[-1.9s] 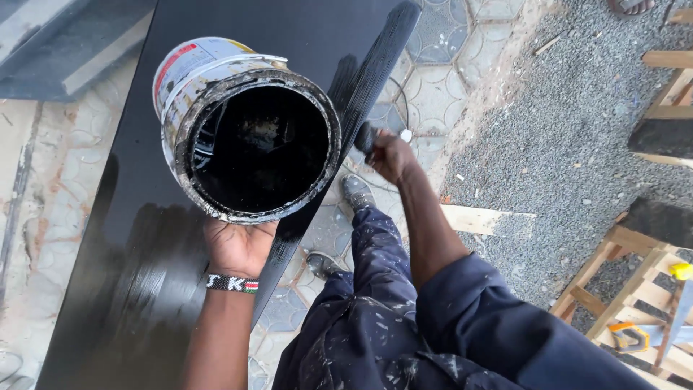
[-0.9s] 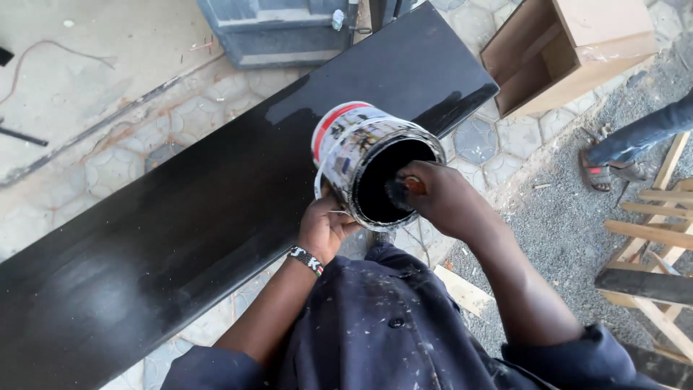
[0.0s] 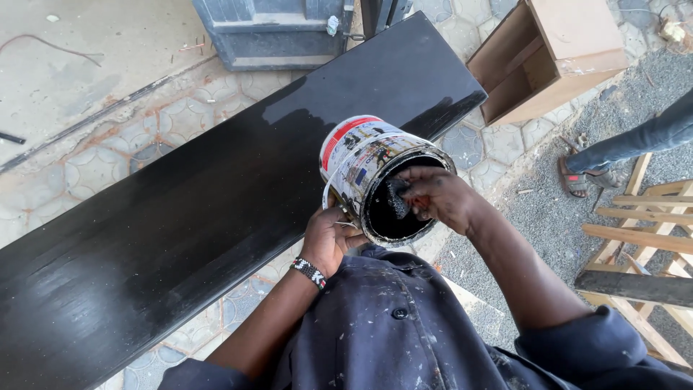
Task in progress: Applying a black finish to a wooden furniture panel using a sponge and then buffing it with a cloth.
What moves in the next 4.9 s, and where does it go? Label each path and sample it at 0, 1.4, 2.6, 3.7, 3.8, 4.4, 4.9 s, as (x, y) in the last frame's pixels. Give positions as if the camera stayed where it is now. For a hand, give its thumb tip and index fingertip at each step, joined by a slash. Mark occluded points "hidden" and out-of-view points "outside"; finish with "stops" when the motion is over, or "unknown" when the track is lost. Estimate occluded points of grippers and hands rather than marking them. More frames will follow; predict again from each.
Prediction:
white paint can with red stripe: (387, 179) (374, 172) (395, 154) (425, 152) (429, 150) (434, 152) (420, 148)
black-stained sponge: (398, 198) (404, 188) (413, 185) hidden hidden hidden (429, 175)
left hand: (349, 212)/(348, 205) (349, 208)/(343, 194) (374, 193)/(366, 186) (389, 184)/(383, 179) (391, 183)/(386, 176) (394, 187)/(391, 182) (389, 182)/(386, 174)
right hand: (402, 197)/(399, 179) (406, 177)/(410, 173) (421, 192)/(421, 175) (430, 167)/(429, 170) (430, 167)/(429, 169) (430, 167)/(425, 165) (441, 175)/(432, 164)

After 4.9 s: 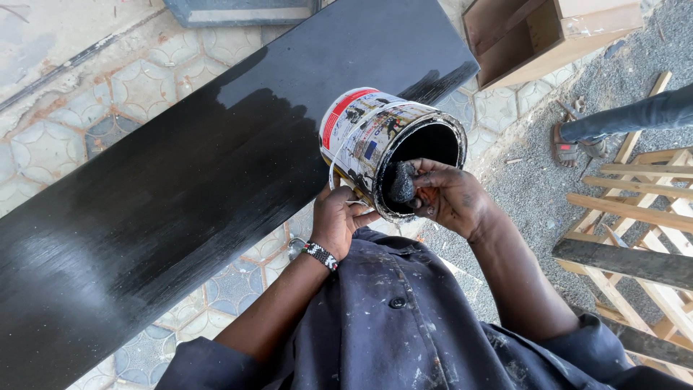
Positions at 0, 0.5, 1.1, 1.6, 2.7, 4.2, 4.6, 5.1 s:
white paint can with red stripe: (392, 153) (374, 159) (325, 105) (348, 61) (354, 42) (350, 15) (350, 15) (341, 14)
black-stained sponge: (402, 183) (384, 197) (432, 110) (423, 84) (357, 149) (442, 76) (352, 141) (435, 73)
left hand: (357, 192)/(354, 181) (339, 198)/(337, 185) (306, 145)/(299, 142) (326, 100)/(328, 91) (326, 74)/(338, 69) (328, 35)/(340, 30) (328, 37)/(340, 34) (323, 37)/(333, 30)
right hand: (415, 184)/(406, 170) (396, 185)/(389, 177) (443, 114)/(443, 116) (425, 84)/(427, 83) (365, 147)/(365, 155) (444, 69)/(442, 72) (350, 146)/(352, 146) (444, 71)/(440, 71)

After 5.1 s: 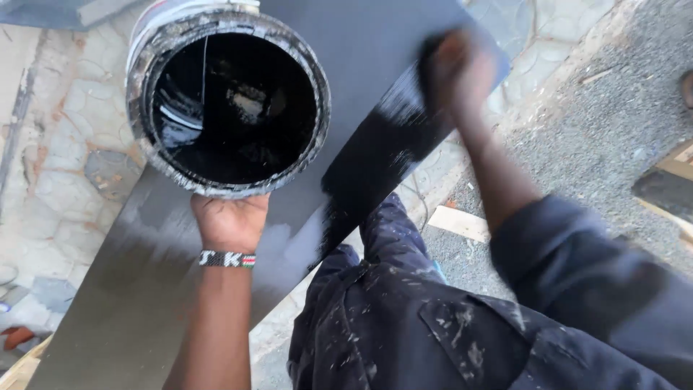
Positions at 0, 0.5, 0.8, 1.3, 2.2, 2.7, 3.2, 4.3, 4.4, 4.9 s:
white paint can with red stripe: (230, 97) (219, 83) (217, 79) (216, 99) (221, 259) (256, 330) (272, 341) (270, 321) (262, 328) (268, 298)
black-stained sponge: (434, 60) (460, 33) (290, 210) (295, 240) (311, 337) hidden hidden (302, 379) (300, 375) (309, 359)
left hand: (213, 164)/(228, 131) (215, 157)/(228, 122) (200, 140)/(218, 121) (195, 160)/(212, 141) (212, 301)/(205, 296) (234, 356)/(229, 347) (248, 367)/(245, 352) (252, 355)/(250, 323) (246, 363)/(244, 325) (247, 343)/(238, 290)
right hand: (450, 54)/(442, 55) (483, 26)/(487, 23) (296, 212)/(300, 209) unknown

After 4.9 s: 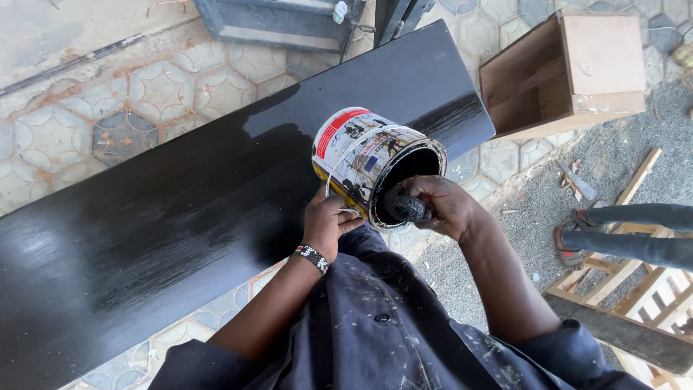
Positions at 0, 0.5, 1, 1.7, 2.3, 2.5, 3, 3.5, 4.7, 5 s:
white paint can with red stripe: (379, 168) (378, 118) (360, 68) (374, 61) (367, 75) (378, 62) (369, 58) (371, 50) (339, 76) (344, 120)
black-stained sponge: (406, 207) (446, 140) (409, 121) (479, 92) (487, 96) (378, 159) (444, 105) (481, 84) (357, 177) (402, 190)
left hand: (347, 200)/(335, 176) (353, 147)/(351, 143) (343, 101)/(331, 89) (353, 81)/(350, 74) (336, 100)/(342, 94) (352, 82)/(357, 77) (351, 76)/(354, 70) (349, 64)/(357, 59) (312, 109)/(315, 99) (314, 156)/(312, 151)
right hand: (410, 193)/(406, 191) (451, 136)/(442, 127) (415, 123)/(416, 117) (478, 100)/(476, 97) (479, 97)/(477, 97) (386, 152)/(385, 151) (447, 110)/(442, 107) (476, 86)/(474, 84) (356, 178)/(358, 165) (405, 192)/(397, 175)

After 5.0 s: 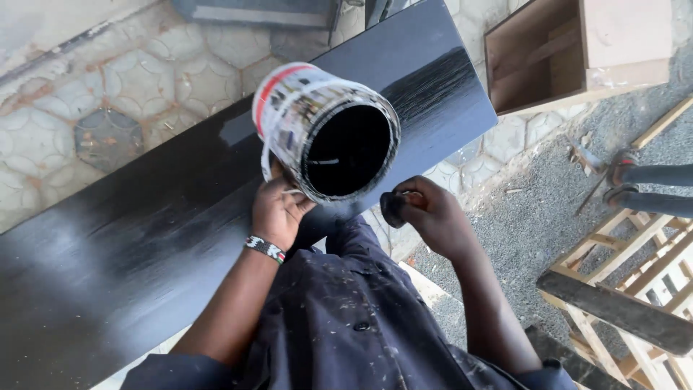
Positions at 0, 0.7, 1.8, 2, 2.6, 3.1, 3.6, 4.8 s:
white paint can with red stripe: (327, 132) (374, 190) (361, 180) (352, 185) (347, 156) (322, 63) (323, 41) (341, 26)
black-stained sponge: (394, 208) hidden (358, 227) (369, 234) (406, 195) (416, 76) (357, 127) (325, 152)
left hand: (296, 175)/(293, 168) (323, 229)/(324, 213) (320, 225)/(323, 208) (314, 227)/(317, 207) (316, 199)/(317, 188) (306, 112)/(298, 98) (304, 83)/(300, 73) (322, 65)/(324, 53)
right hand: (396, 210)/(389, 190) (359, 202)/(360, 187) (375, 226)/(369, 209) (381, 222)/(369, 212) (407, 176)/(390, 169) (417, 78)/(421, 79) (363, 117)/(366, 119) (338, 150)/(340, 150)

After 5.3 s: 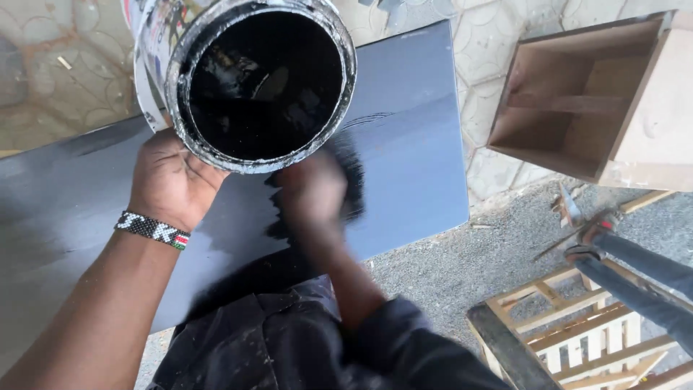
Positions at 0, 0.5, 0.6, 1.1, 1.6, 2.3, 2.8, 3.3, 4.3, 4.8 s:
white paint can with red stripe: (247, 74) (240, 63) (235, 59) (249, 61) (296, 79) (230, 54) (142, 70) (128, 198) outside (159, 371)
black-stained sponge: (304, 160) (377, 122) (373, 122) (353, 124) (490, 121) (392, 100) (339, 175) (264, 283) (213, 351) (185, 388)
left hand: (203, 135)/(195, 105) (186, 114)/(211, 93) (187, 108)/(213, 88) (199, 108)/(223, 92) (247, 130)/(267, 108) (173, 102)/(203, 91) (88, 133)/(120, 112) (93, 256)/(86, 243) outside/(113, 385) outside/(123, 356)
right hand: (306, 167)/(305, 158) (376, 128)/(375, 129) (265, 162)/(270, 165) (348, 131)/(352, 143) (488, 126)/(489, 122) (393, 101)/(389, 105) (239, 152)/(247, 155) (259, 290)/(267, 261) (187, 343)/(201, 332) outside/(195, 373)

